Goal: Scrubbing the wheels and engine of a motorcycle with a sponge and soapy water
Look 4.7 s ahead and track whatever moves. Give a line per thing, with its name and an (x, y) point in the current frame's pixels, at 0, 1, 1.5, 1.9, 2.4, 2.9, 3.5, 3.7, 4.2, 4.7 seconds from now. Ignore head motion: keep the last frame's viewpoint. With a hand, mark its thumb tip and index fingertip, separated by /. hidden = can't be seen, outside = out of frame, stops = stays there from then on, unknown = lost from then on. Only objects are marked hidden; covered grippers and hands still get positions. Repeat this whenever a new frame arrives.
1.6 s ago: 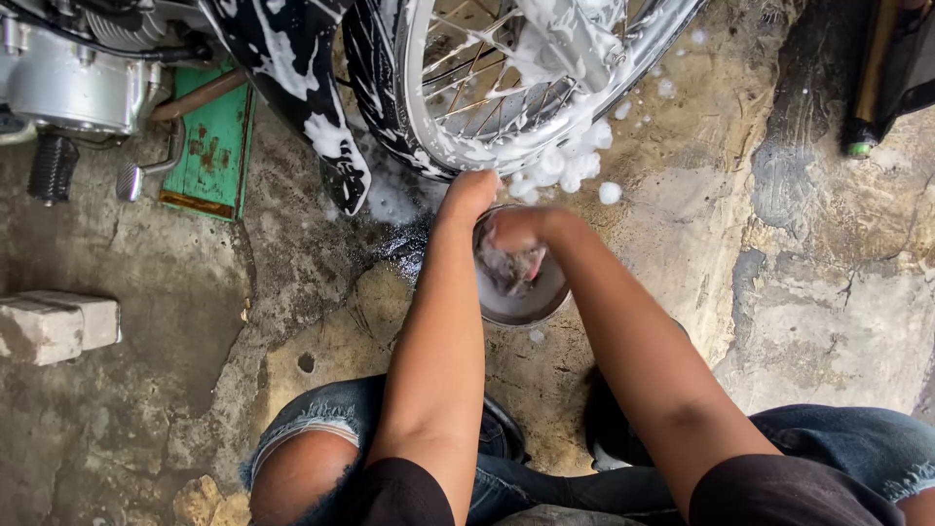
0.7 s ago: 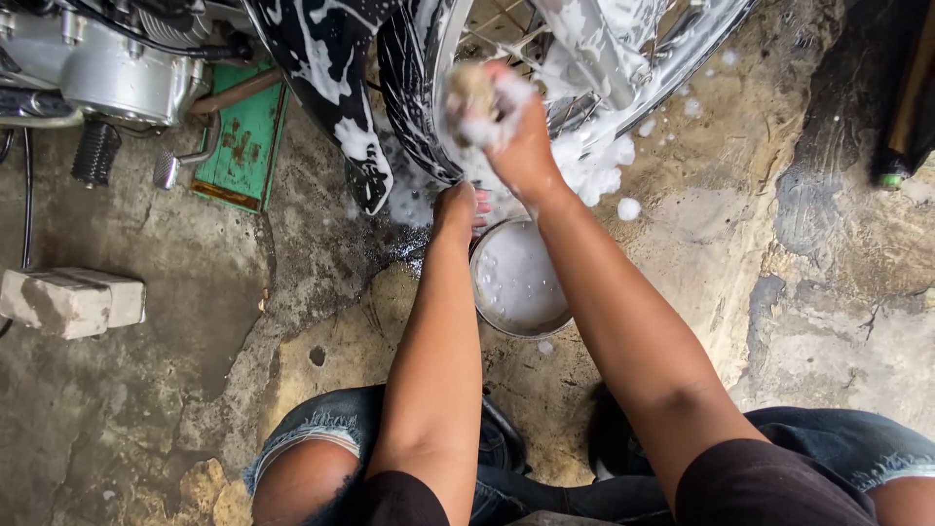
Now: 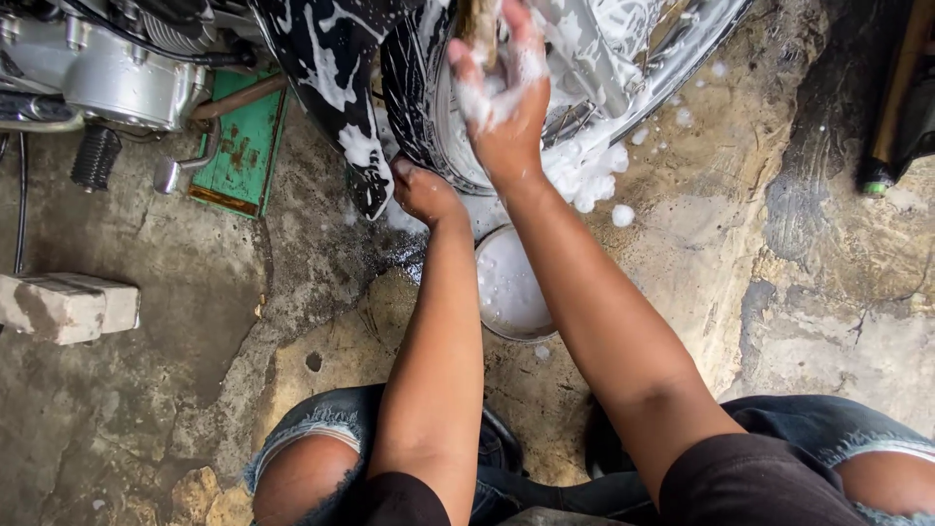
yellow-brown soapy sponge: (482, 29) (514, 150) (523, 150) (511, 113) (519, 146) (556, 143) (566, 147) (557, 172) (602, 153) (690, 85)
left hand: (408, 171)/(412, 169) (416, 191)/(417, 191) (476, 196)/(483, 198) (503, 199)/(513, 208) (499, 174)/(505, 173) (522, 172)/(524, 156) (532, 170)/(535, 156) (533, 178)/(532, 166) (533, 183)/(535, 174) (527, 184)/(528, 179)
right hand: (452, 51)/outside (507, 163)/(516, 155) (520, 159)/(520, 148) (504, 142)/(520, 148) (520, 175)/(535, 174) (560, 156)/(560, 156) (561, 171)/(557, 171) (564, 184)/(561, 185) (574, 162)/(590, 159) (679, 99)/(697, 79)

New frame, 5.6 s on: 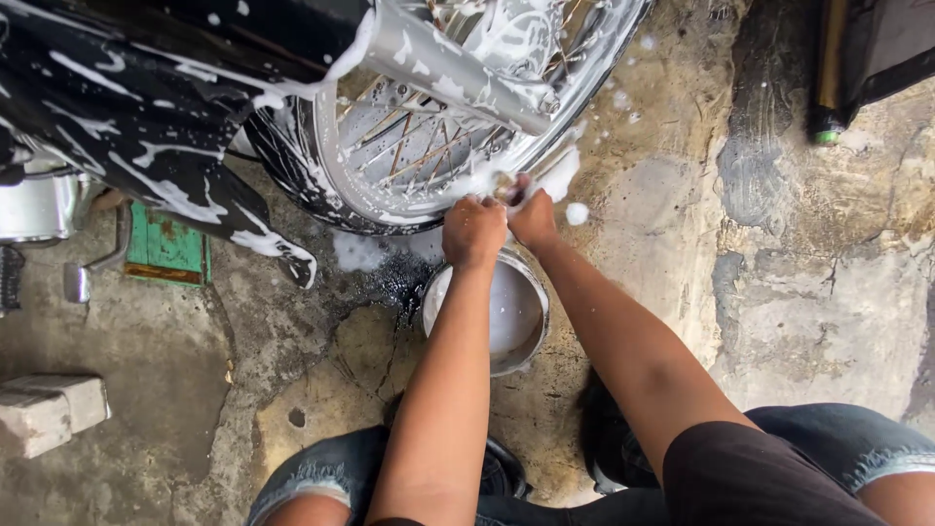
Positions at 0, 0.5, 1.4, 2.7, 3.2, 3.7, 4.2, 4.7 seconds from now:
yellow-brown soapy sponge: (508, 188) (430, 192) (345, 154) (334, 90) (349, 130) (393, 205) (583, 154) (603, 87)
left hand: (487, 205)/(488, 220) (421, 221)/(429, 231) (340, 225)/(353, 211) (329, 219)/(352, 216) (310, 225)/(348, 220) (360, 222)/(368, 224) (362, 225)/(377, 223) (369, 232)/(386, 225)
right hand: (500, 197)/(513, 188) (431, 214)/(437, 198) (352, 157)/(354, 132) (330, 120)/(328, 56) (361, 187)/(338, 165) (393, 224)/(398, 198) (582, 147)/(590, 143) (604, 73)/(618, 77)

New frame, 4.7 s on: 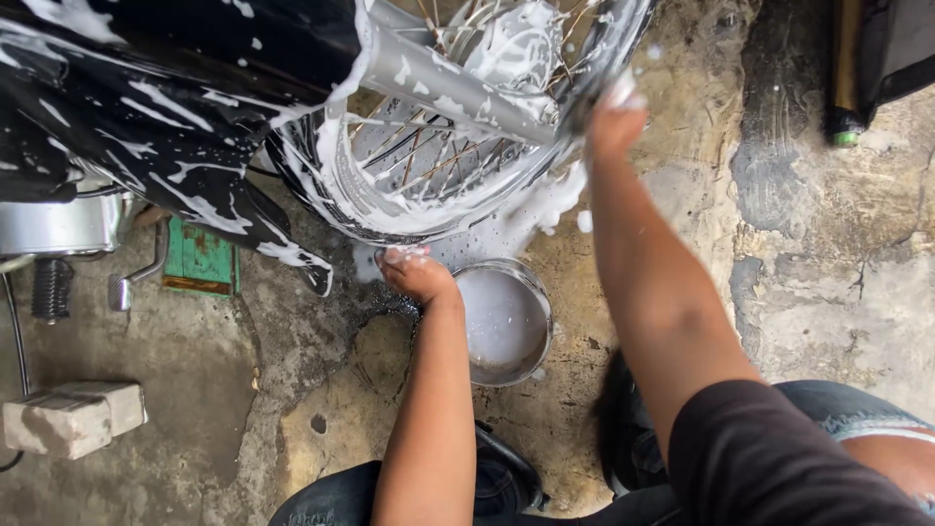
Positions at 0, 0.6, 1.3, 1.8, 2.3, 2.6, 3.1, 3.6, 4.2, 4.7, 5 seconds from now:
yellow-brown soapy sponge: (602, 99) outside outside outside outside (392, 60) (369, 134) (386, 148) (398, 151) (489, 197) (469, 202)
left hand: (382, 256)/(398, 249) (405, 260)/(379, 258) (458, 190)/(436, 156) (401, 183)/(371, 134) (372, 154)/(352, 111) (372, 125)/(336, 115) (344, 155)/(336, 148) (348, 226)/(375, 219) (414, 254)/(429, 248) (423, 241)/(419, 244) (417, 239)/(413, 242)
right hand: (602, 86)/(616, 88) outside outside outside outside (416, 31)/(417, 21) (362, 151)/(369, 114) (367, 172)/(387, 172) (397, 169)/(441, 139) (474, 207)/(499, 194) (472, 202)/(488, 204)

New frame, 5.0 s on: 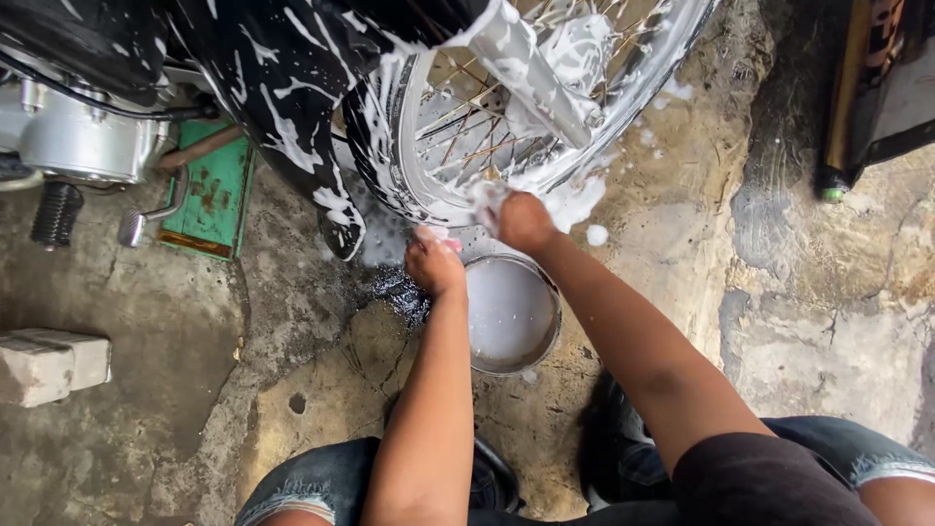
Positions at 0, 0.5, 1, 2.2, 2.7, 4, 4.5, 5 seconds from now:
yellow-brown soapy sponge: (489, 205) (587, 165) (593, 147) (565, 44) (673, 82) (499, 142) (429, 175) (345, 223)
left hand: (432, 232)/(428, 235) (434, 232)/(450, 240) (449, 227)/(458, 234) (453, 216)/(455, 222) (504, 181)/(512, 180) (469, 155)/(474, 136) (398, 239)/(391, 222) (274, 291)/(272, 266)
right hand: (493, 205)/(506, 210) (600, 149)/(588, 151) (609, 105)/(597, 112) (556, 41)/(542, 39) (701, 57)/(685, 63) (500, 130)/(484, 139) (411, 202)/(417, 185) (343, 253)/(323, 227)

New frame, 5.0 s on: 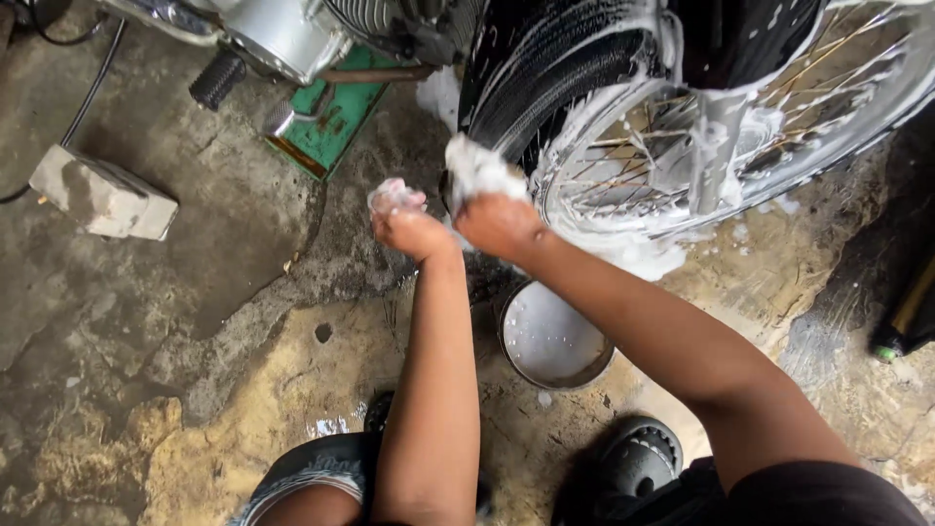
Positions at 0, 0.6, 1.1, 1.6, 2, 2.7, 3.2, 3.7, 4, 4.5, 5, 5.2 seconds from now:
yellow-brown soapy sponge: (479, 172) (472, 191) (534, 142) (588, 336) (589, 324) (469, 269) outside outside outside outside outside outside
round metal bowl of soapy water: (557, 333) (557, 333) (557, 333) (596, 325) (595, 331) (453, 279) (443, 275) stops
left hand: (388, 205)/(397, 183) (406, 184)/(417, 162) (478, 137)/(485, 129) (577, 272)/(571, 255) (559, 295)/(569, 278) (408, 258)/(417, 255) (426, 54)/outside (427, 7)/outside outside outside outside outside
right hand: (463, 198)/(458, 168) (459, 209)/(477, 222) (527, 198)/(547, 212) (593, 337)/(603, 345) (577, 313)/(587, 315) (453, 281)/(454, 255) outside outside outside outside outside outside

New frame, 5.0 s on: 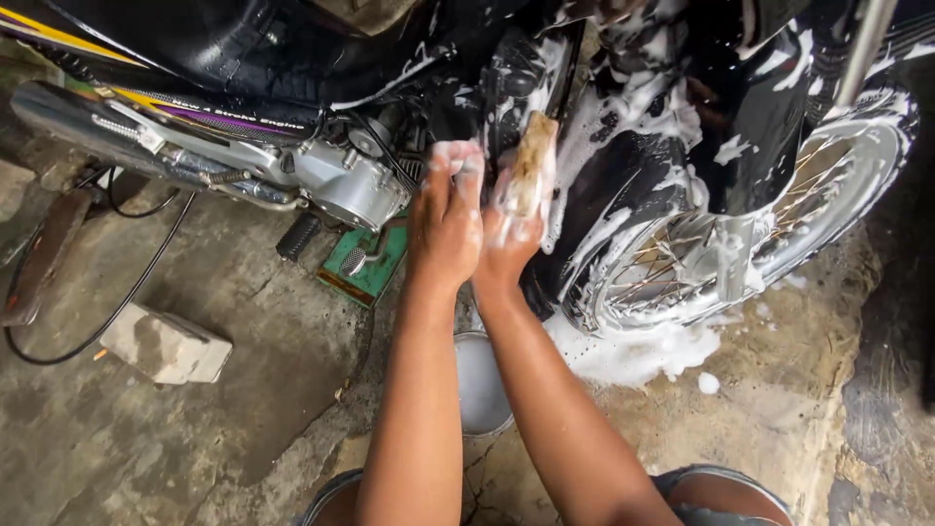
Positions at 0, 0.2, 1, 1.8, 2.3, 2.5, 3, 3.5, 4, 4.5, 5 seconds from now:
yellow-brown soapy sponge: (530, 168) (529, 107) (552, 133) (529, 110) (512, 199) (556, 155) (585, 123) (513, 198) (474, 105) (448, 102) (468, 117)
left hand: (472, 162)/(477, 157) (456, 177)/(472, 163) (499, 207)/(500, 172) (495, 190)/(505, 145) (477, 185)/(486, 149) (449, 176)/(480, 150) (424, 182)/(470, 154) (489, 215)/(491, 205) (473, 123)/(458, 85) (481, 131)/(430, 108) (471, 162)/(458, 131)
right hand: (505, 164)/(539, 124) (517, 98)/(536, 56) (535, 146)/(547, 118) (517, 135)/(529, 94) (498, 195)/(513, 188) (530, 184)/(559, 135) (555, 131)/(573, 104) (504, 195)/(517, 176) (526, 197)/(556, 153) (572, 89)/(575, 56) (604, 68)/(589, 30)

